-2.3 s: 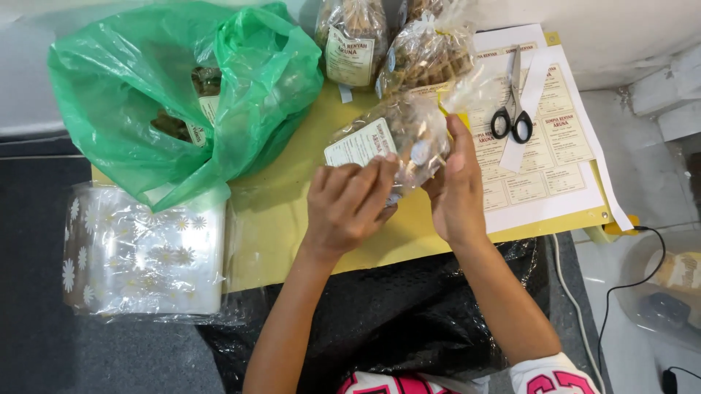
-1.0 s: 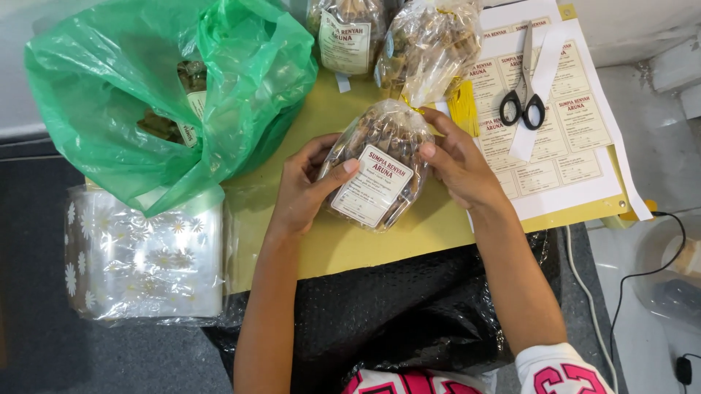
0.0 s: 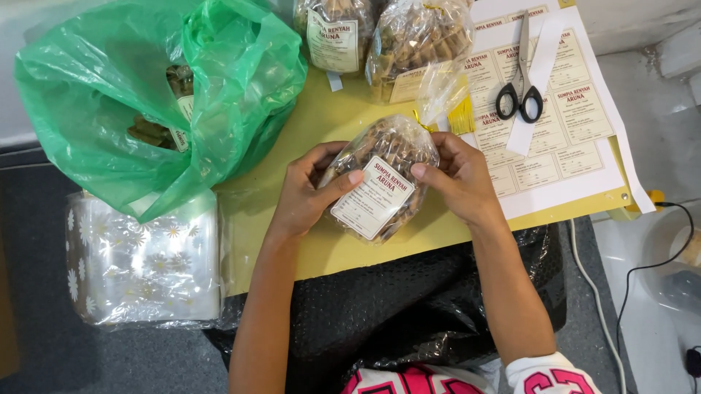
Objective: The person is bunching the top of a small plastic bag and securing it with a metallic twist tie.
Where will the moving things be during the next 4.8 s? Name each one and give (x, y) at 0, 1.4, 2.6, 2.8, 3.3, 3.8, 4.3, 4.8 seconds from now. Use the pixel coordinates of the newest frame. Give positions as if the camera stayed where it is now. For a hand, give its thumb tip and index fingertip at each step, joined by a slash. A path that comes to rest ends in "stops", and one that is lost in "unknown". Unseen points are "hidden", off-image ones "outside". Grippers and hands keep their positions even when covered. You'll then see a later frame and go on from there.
clear labeled bag of snacks: (383, 175) (386, 188) (359, 163) (364, 171) (366, 178) (351, 183) (362, 179) (349, 181)
gold metallic twist tie: (422, 121) (419, 132) (358, 131) (364, 149) hidden hidden hidden hidden
left hand: (364, 180)/(355, 149) (371, 206)/(364, 152) (334, 177)/(313, 138) (333, 189)/(316, 151) (345, 204)/(321, 155) (345, 205)/(323, 154) (348, 206)/(327, 158) (347, 206)/(323, 160)
right hand: (413, 169)/(419, 144) (414, 158)/(419, 150) (421, 105)/(404, 73) (420, 77)/(392, 68) (388, 82)/(395, 70) (377, 116)/(368, 114) (364, 144)/(333, 113) (387, 104)/(374, 114)

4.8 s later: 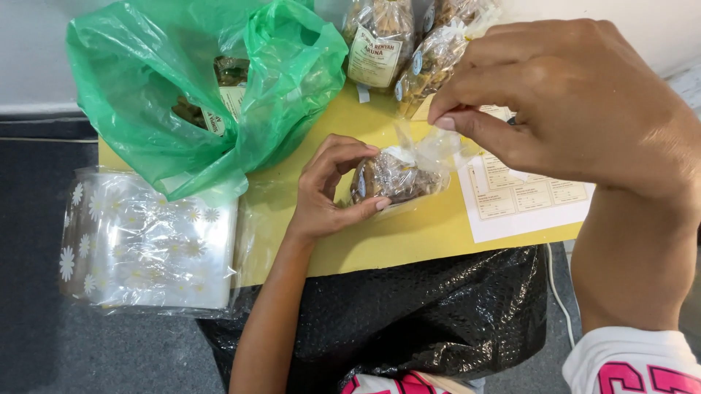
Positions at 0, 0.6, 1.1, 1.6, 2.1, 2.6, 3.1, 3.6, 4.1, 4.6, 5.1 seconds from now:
clear labeled bag of snacks: (401, 173) (401, 174) (395, 173) (401, 170) (392, 179) (389, 217) (385, 206) (380, 198) (380, 190) (383, 191) (385, 194)
gold metallic twist tie: hidden hidden hidden hidden hidden (437, 194) (431, 173) (426, 158) (423, 150) (426, 149) (428, 153)
left hand: (387, 198)/(373, 154) (390, 200)/(374, 156) (387, 196)/(371, 159) (385, 193)/(370, 150) (365, 167)/(365, 130) (400, 187)/(416, 168) (395, 171)/(410, 155) (388, 163)/(401, 147) (385, 151)/(394, 138) (388, 150)/(397, 137) (389, 154)/(400, 140)
right hand: (456, 106)/(440, 114) (436, 140)/(429, 123) (440, 98)/(435, 102) (417, 109)/(417, 109) (527, 121)/(471, 99) (494, 156)/(480, 145) (482, 166)/(484, 155) (473, 140)/(475, 134) (467, 135)/(474, 119) (491, 133)/(484, 111) (482, 137)/(469, 128)

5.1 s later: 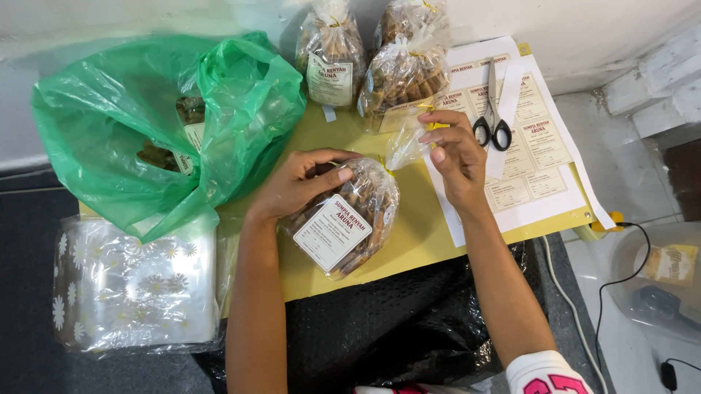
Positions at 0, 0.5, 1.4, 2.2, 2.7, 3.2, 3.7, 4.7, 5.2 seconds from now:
clear labeled bag of snacks: (349, 212) (347, 213) (349, 199) (350, 198) (349, 200) (349, 192) (346, 186) (357, 181) (357, 184)
gold metallic twist tie: (387, 167) (386, 166) (381, 151) (376, 150) (379, 153) (379, 141) (369, 131) (350, 131) (354, 131)
left hand: (348, 174)/(359, 158) (345, 173)/(357, 159) (343, 170)/(354, 148) (340, 171)/(347, 143) (341, 171)/(349, 145) (342, 160)/(350, 139) (337, 153)/(339, 129) (364, 178)/(348, 128) (366, 183)/(348, 132)
right hand: (435, 147)/(423, 139) (452, 143)/(434, 141) (411, 104)/(416, 106) (425, 124)/(438, 122) (422, 125)/(431, 122) (428, 123)/(446, 101) (372, 167)/(384, 141) (355, 129)/(363, 130) (353, 136)/(372, 119)

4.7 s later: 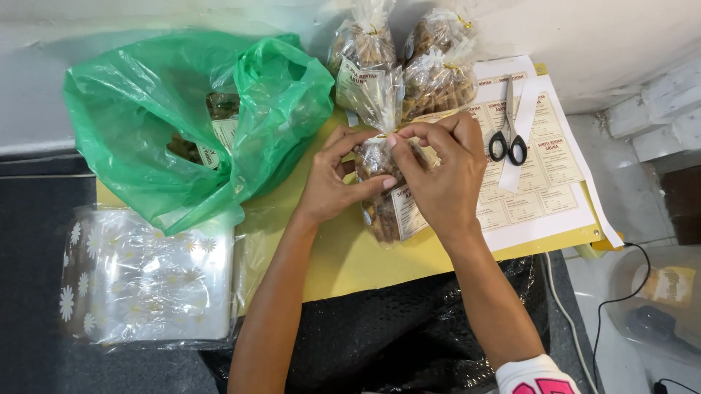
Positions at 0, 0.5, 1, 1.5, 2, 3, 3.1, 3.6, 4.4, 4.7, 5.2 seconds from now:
clear labeled bag of snacks: (389, 184) (389, 187) (393, 186) (385, 185) (384, 186) (387, 188) (385, 187) (397, 195) (408, 197) (402, 199) (396, 213)
gold metallic twist tie: (389, 135) (393, 135) (391, 136) (387, 137) (390, 141) (403, 143) (403, 142) (391, 150) (395, 145) (376, 157) (384, 160)
left hand: (395, 182)/(381, 132) (397, 187)/(383, 136) (397, 186)/(384, 133) (397, 181)/(380, 134) (398, 183)/(380, 137) (401, 185)/(383, 137) (399, 185)/(381, 138) (387, 162)/(384, 141) (392, 159)/(386, 142) (365, 139)/(366, 150) (371, 134)/(368, 148)
right hand: (393, 133)/(402, 134) (391, 140)/(412, 124) (401, 129)/(404, 125) (380, 148)/(396, 143) (378, 144)/(401, 146) (401, 146)/(407, 146) (397, 146)/(403, 145) (402, 151)/(400, 151) (399, 150)/(406, 146) (384, 154)/(387, 151) (394, 159)/(389, 158)

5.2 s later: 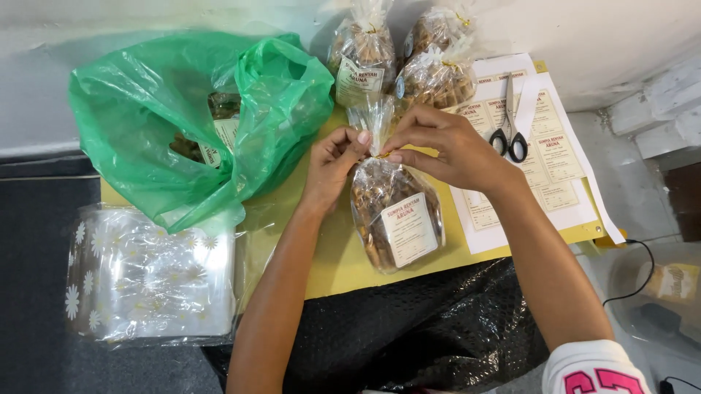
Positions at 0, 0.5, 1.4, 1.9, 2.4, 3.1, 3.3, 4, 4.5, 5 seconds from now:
clear labeled bag of snacks: (393, 208) (382, 212) (381, 216) (379, 215) (373, 219) (370, 221) (371, 221) (376, 217) (390, 209) (387, 212)
gold metallic twist tie: (380, 155) (377, 161) (377, 161) (371, 161) (363, 163) (359, 161) (360, 158) (360, 156) (367, 153) (369, 157)
left hand: (367, 130)/(365, 144) (361, 145)/(351, 135) (374, 163)/(368, 163) (368, 165)/(363, 160) (360, 163)/(362, 160) (350, 159)/(357, 151) (356, 154)/(361, 139) (358, 157)/(364, 148) (359, 149)/(366, 148) (364, 157)/(365, 155)
right hand: (389, 154)/(385, 153) (385, 160)/(382, 159) (379, 156)/(382, 155) (385, 165)/(379, 164) (377, 173)/(371, 167) (357, 167)/(366, 166) (358, 170)/(365, 168) (366, 166)/(368, 162) (369, 156)/(373, 155) (374, 162)/(377, 161)

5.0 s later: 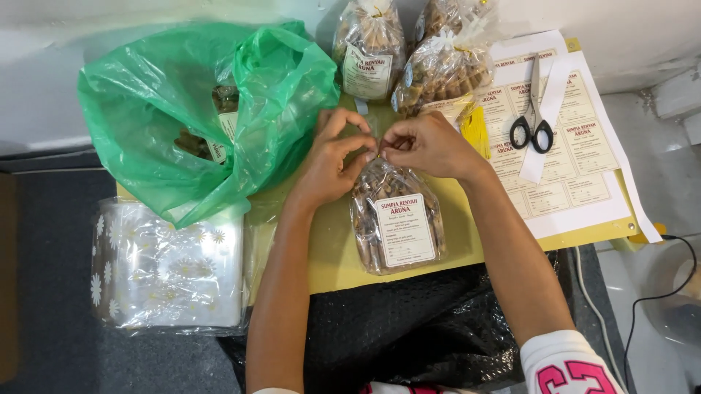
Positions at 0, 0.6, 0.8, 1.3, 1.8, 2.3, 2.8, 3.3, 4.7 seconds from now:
left hand: (373, 151)/(373, 150) (353, 136)/(352, 134) (372, 144)/(364, 143) (371, 151)/(371, 152) (378, 159)/(373, 157) (360, 141)/(355, 158) (379, 150)/(375, 160) (377, 151)/(372, 157) (365, 137)/(360, 160)
right hand: (383, 157)/(386, 155) (392, 144)/(389, 149) (389, 153)/(388, 146) (381, 151)/(382, 151) (379, 157)/(385, 158) (384, 147)/(386, 150) (386, 142)/(389, 144) (381, 137)/(384, 141) (375, 152)/(384, 142)

